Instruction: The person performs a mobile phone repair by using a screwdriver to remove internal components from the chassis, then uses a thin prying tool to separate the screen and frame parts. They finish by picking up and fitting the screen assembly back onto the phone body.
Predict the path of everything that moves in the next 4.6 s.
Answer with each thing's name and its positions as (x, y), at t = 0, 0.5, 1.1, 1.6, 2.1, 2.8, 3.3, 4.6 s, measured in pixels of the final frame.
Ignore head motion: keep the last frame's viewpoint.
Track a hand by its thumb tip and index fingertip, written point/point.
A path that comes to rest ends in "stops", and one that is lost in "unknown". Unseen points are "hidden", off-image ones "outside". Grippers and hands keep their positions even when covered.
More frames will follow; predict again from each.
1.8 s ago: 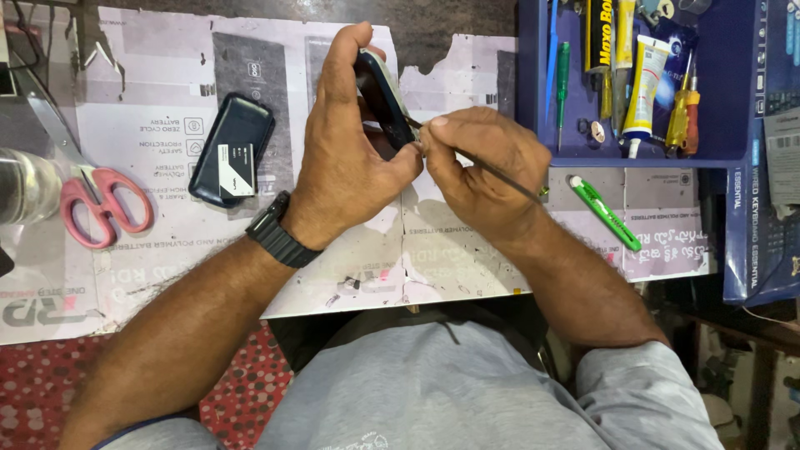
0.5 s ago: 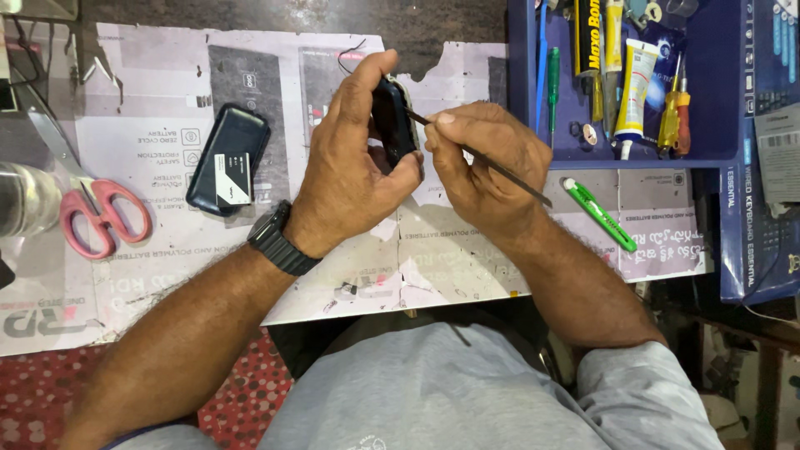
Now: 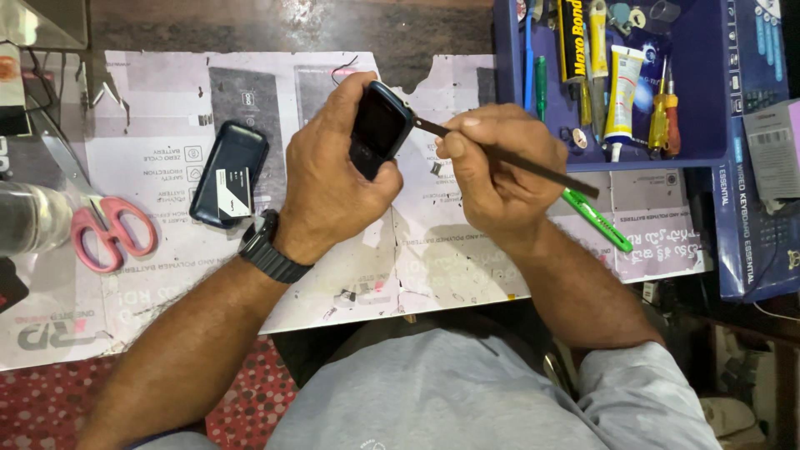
dark blue keypad phone: (379, 129) (384, 127) (384, 128) (391, 129) (386, 128) (347, 106) (357, 116) (397, 149)
thin metal prying blade: (504, 156) (497, 151) (495, 149) (495, 144) (487, 155) (501, 133) (436, 154) (528, 94)
left hand: (387, 159)/(370, 72) (369, 158)/(384, 84) (362, 154)/(384, 86) (356, 152)/(387, 85) (368, 158)/(384, 80) (351, 114)/(312, 47) (336, 90)/(342, 90) (417, 168)/(399, 91)
right hand: (453, 134)/(470, 124) (444, 134)/(458, 125) (444, 132)/(457, 123) (441, 126)/(452, 119) (441, 139)/(444, 128) (460, 127)/(463, 115) (390, 182)/(390, 125) (516, 85)/(460, 108)

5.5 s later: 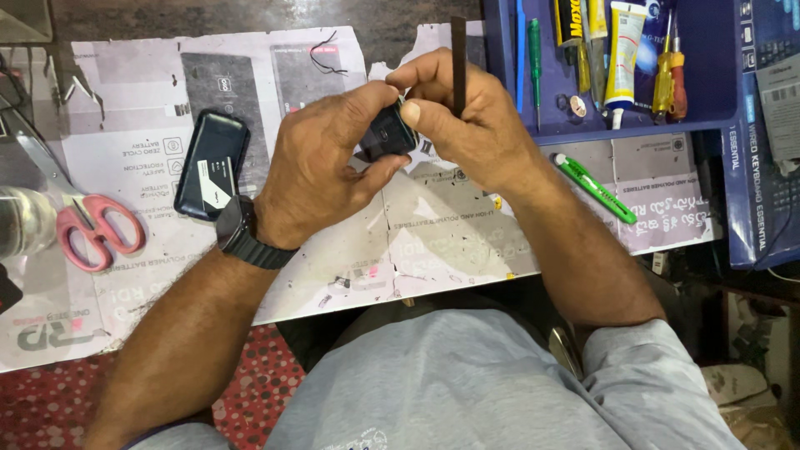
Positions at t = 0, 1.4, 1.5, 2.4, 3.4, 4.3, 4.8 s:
dark blue keypad phone: (390, 131) (356, 111) (357, 110) (356, 101) (363, 107) stops
thin metal prying blade: (459, 72) (465, 118) (465, 119) (455, 120) (455, 117) (450, 122) (446, 124)
left hand: (407, 160)/(397, 90) (381, 129)/(352, 67) (384, 127)/(351, 68) (346, 92)/(326, 76) (343, 104)/(328, 90) (337, 99)/(323, 80) (334, 94)/(320, 78)
right hand: (411, 111)/(399, 88) (421, 114)/(422, 97) (416, 115)/(419, 99) (421, 111)/(414, 99) (417, 111)/(416, 99) (413, 114)/(415, 109) (406, 117)/(405, 111)

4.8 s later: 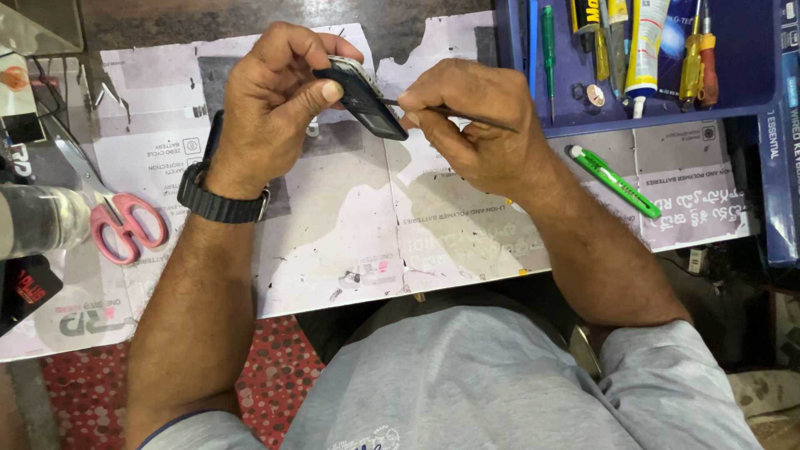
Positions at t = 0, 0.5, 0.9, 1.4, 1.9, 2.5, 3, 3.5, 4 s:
thin metal prying blade: (450, 114) (446, 121) (440, 121) (449, 120) (439, 130) (442, 131) (434, 131) (445, 124) (451, 110)
left hand: (340, 85)/(326, 70) (363, 96)/(322, 70) (358, 85)/(322, 71) (349, 74)/(315, 62) (356, 75)/(318, 66) (361, 78)/(321, 66) (363, 80)/(323, 68) (358, 78)/(322, 66) (356, 73)/(328, 64)
right hand: (410, 108)/(407, 101) (406, 112)/(403, 105) (403, 115)/(399, 103) (418, 111)/(413, 106) (411, 118)/(402, 108) (407, 121)/(404, 109) (394, 114)/(394, 105) (394, 114)/(391, 105) (400, 109)/(397, 101)

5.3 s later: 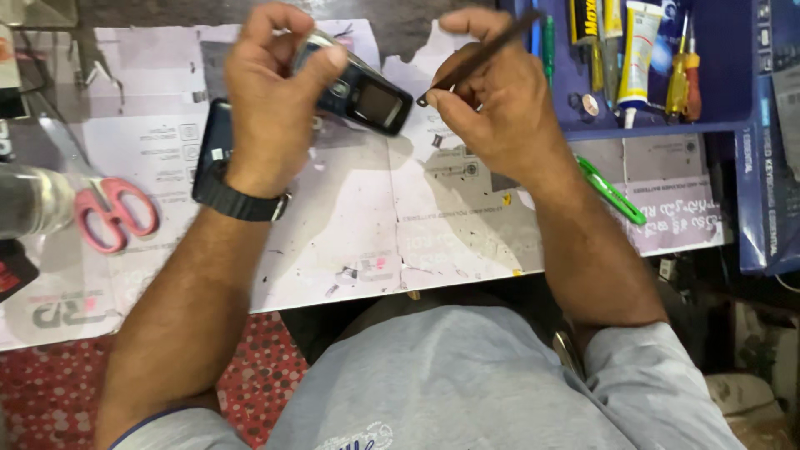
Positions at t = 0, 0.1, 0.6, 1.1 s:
dark blue keypad phone: (354, 87) (346, 76) (342, 62) (387, 147)
thin metal prying blade: (480, 58) (470, 56) (419, 62) (421, 50)
left hand: (341, 53)/(315, 32) (324, 43)/(305, 22) (314, 43)/(291, 51) (373, 130)/(368, 117)
right hand: (438, 93)/(458, 32) (448, 90)/(489, 5) (447, 91)/(439, 52) (399, 150)/(397, 104)

